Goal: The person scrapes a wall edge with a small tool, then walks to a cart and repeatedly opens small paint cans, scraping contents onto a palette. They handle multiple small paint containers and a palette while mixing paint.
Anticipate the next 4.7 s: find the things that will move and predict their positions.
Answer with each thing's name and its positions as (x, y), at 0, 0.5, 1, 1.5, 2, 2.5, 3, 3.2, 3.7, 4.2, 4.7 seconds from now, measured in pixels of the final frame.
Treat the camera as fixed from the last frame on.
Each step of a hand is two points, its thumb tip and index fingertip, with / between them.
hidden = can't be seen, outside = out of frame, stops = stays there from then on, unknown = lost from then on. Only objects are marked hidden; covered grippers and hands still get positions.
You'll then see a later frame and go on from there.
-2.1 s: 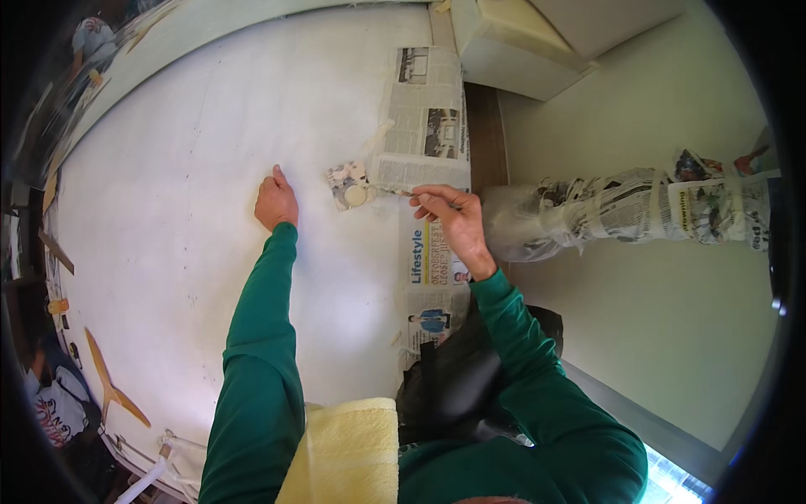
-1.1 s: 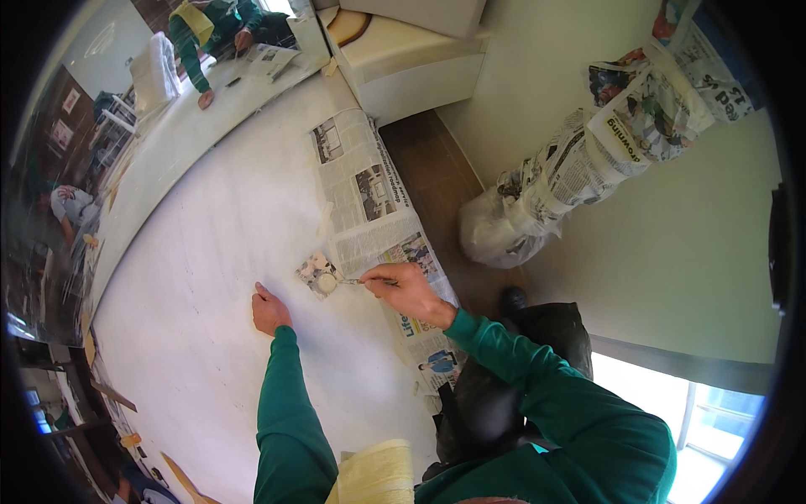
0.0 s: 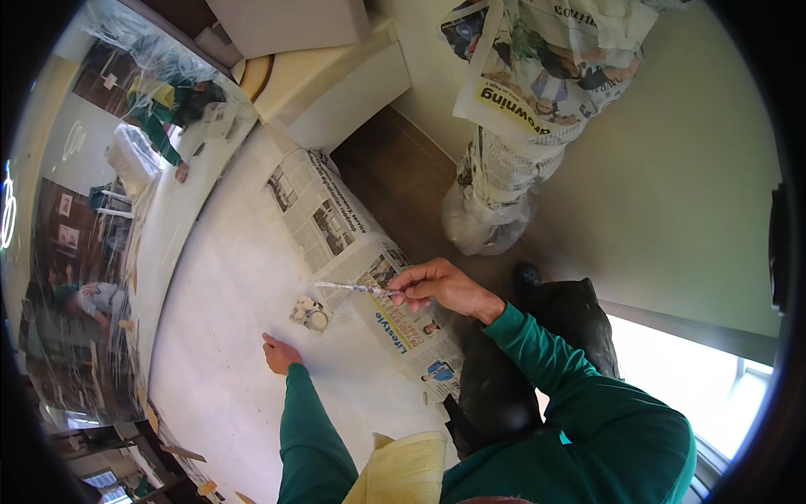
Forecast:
thin paint-stained brush: (366, 289) (369, 289) (375, 273) (411, 90) (407, 61) stops
right hand: (405, 294)/(390, 293) (401, 296)/(389, 290) (404, 279)/(392, 278) (418, 116)/(412, 113) (412, 80)/(407, 77) (411, 76)/(405, 72) (409, 76)/(405, 74) (409, 79)/(406, 76) (407, 72)/(403, 69) (408, 79)/(403, 77) (406, 77)/(402, 76)

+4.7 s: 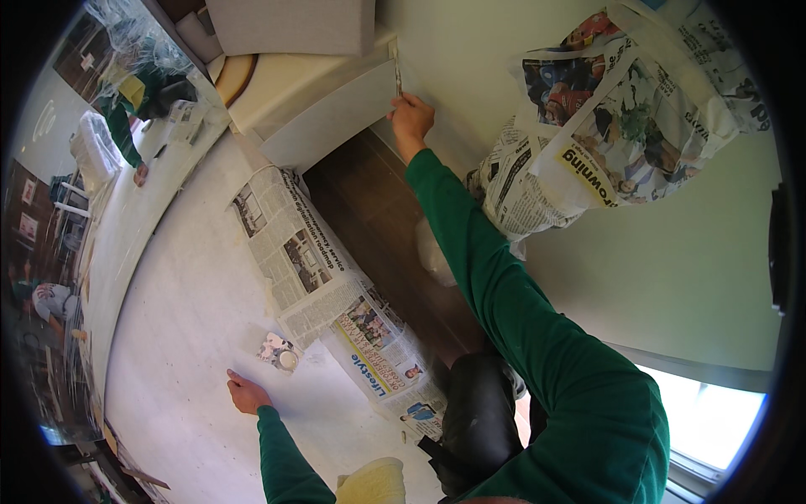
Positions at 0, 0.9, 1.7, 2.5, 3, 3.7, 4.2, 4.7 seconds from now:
right hand: (398, 99)/(394, 97) (406, 107)/(405, 101) (407, 105)/(407, 100) (408, 108)/(404, 104) (407, 107)/(404, 105) (408, 100)/(406, 95) stops

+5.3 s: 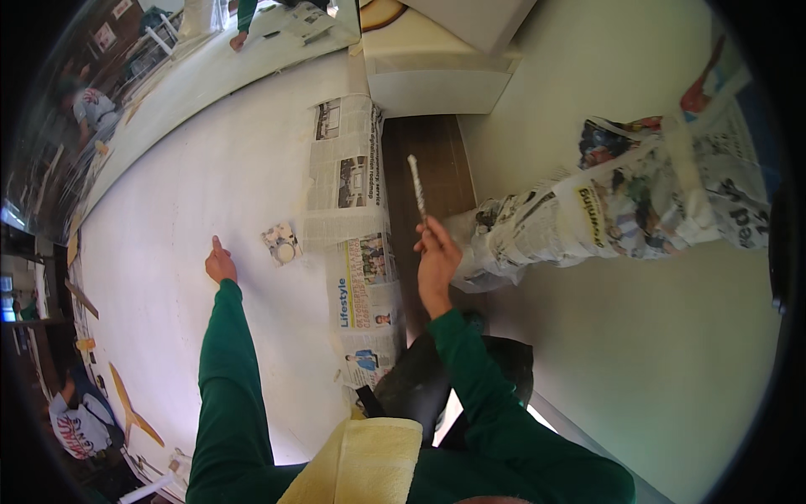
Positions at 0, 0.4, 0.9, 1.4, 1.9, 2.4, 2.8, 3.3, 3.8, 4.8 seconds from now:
thin paint-stained brush: (419, 198) (370, 353) (301, 354) (284, 284) (285, 296) stops
small crumpled paper wad: hidden (333, 366) hidden hidden hidden (383, 387) (353, 445) (356, 494) (508, 352) (514, 441)
left hand: (214, 239)/(227, 255) (324, 342)/(336, 344) (312, 337)/(313, 336) (296, 281)/(288, 282) (279, 286)/(279, 292) (379, 384)/(383, 371) (348, 446)/(355, 428) outside/(355, 485) outside unknown
right hand: (428, 231)/(428, 217) (387, 351)/(378, 336) (370, 389)/(372, 367) (378, 394)/(377, 385) (381, 400)/(381, 389) (390, 395)/(382, 375) (373, 457)/(362, 446) (377, 491)/(358, 481) (504, 357)/(510, 355) (507, 439)/(513, 448)

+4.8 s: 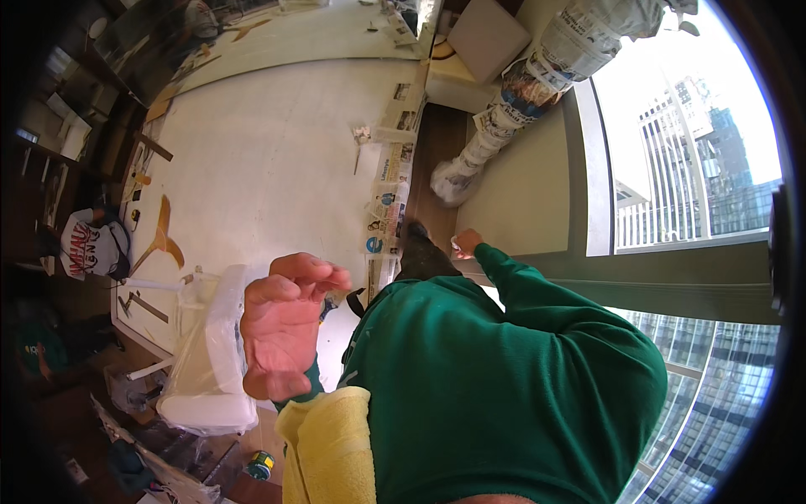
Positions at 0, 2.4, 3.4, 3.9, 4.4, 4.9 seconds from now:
small crumpled paper wad: (456, 246) (384, 276) (342, 422) (286, 454) (238, 476) (198, 491)
left hand: (308, 384)/(287, 284) (415, 435)/(419, 429) (339, 488)/(345, 485) (277, 499)/(280, 497) outside/(248, 501) (198, 489)/(199, 483)
right hand: (452, 243)/(455, 251) (390, 277)/(385, 278) (331, 422)/(337, 420) (282, 488)/(283, 482) (245, 503)/(241, 499) (198, 491)/(192, 489)

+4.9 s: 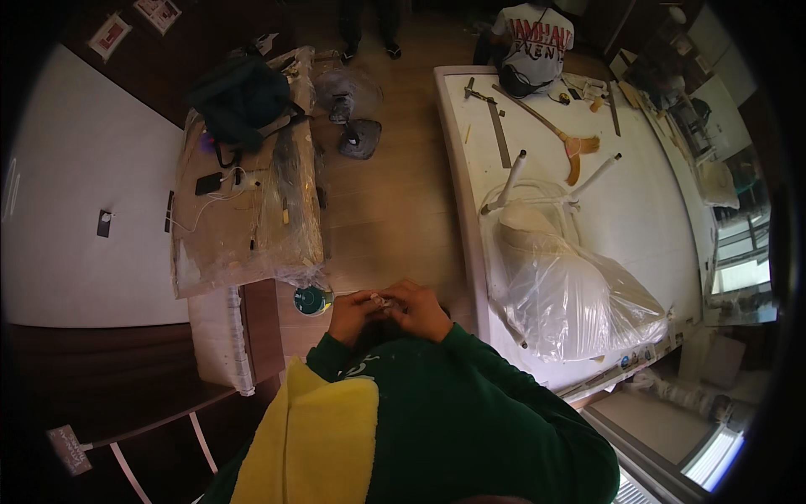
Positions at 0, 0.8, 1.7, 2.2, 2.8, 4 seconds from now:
small crumpled paper wad: (380, 301) (366, 123) (374, 20) outside hidden outside
left hand: (380, 297)/(386, 293) (361, 121)/(368, 120) (374, 18)/(377, 18) outside outside outside
right hand: (391, 306)/(384, 292) (399, 123)/(398, 119) outside outside outside outside

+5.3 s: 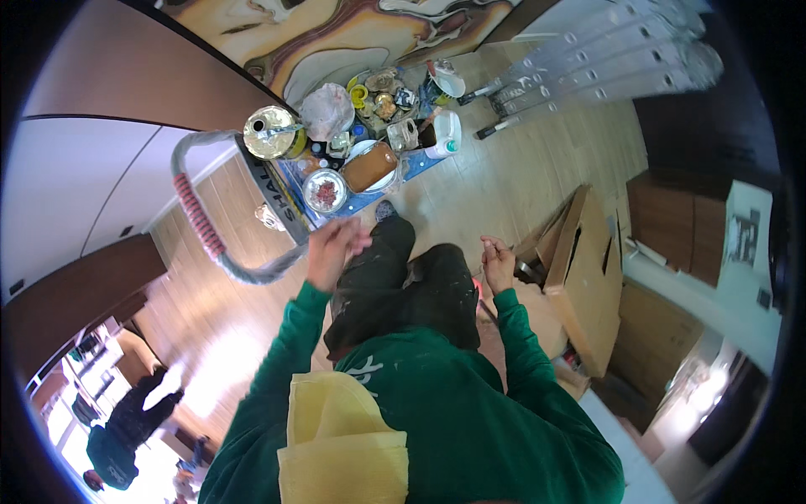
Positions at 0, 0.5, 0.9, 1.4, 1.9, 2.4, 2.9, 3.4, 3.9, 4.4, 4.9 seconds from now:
left hand: (352, 223)/(358, 221) (378, 109)/(382, 110) (373, 98)/(376, 104) (362, 95)/(365, 97) (361, 100)/(361, 101) (355, 92)/(357, 93) (371, 116)/(371, 118) (354, 122)/(352, 121) (353, 108)/(351, 106) (355, 94)/(355, 99) (353, 88)/(355, 90)
right hand: (484, 243)/(479, 242) (479, 199)/(481, 200) (486, 194)/(486, 195) (486, 193)/(486, 192) (492, 170)/(492, 173) (444, 90)/(443, 89) (413, 99)/(410, 96) (424, 101)/(420, 96) (441, 107)/(438, 102) (404, 95)/(401, 91) (408, 88)/(409, 88)

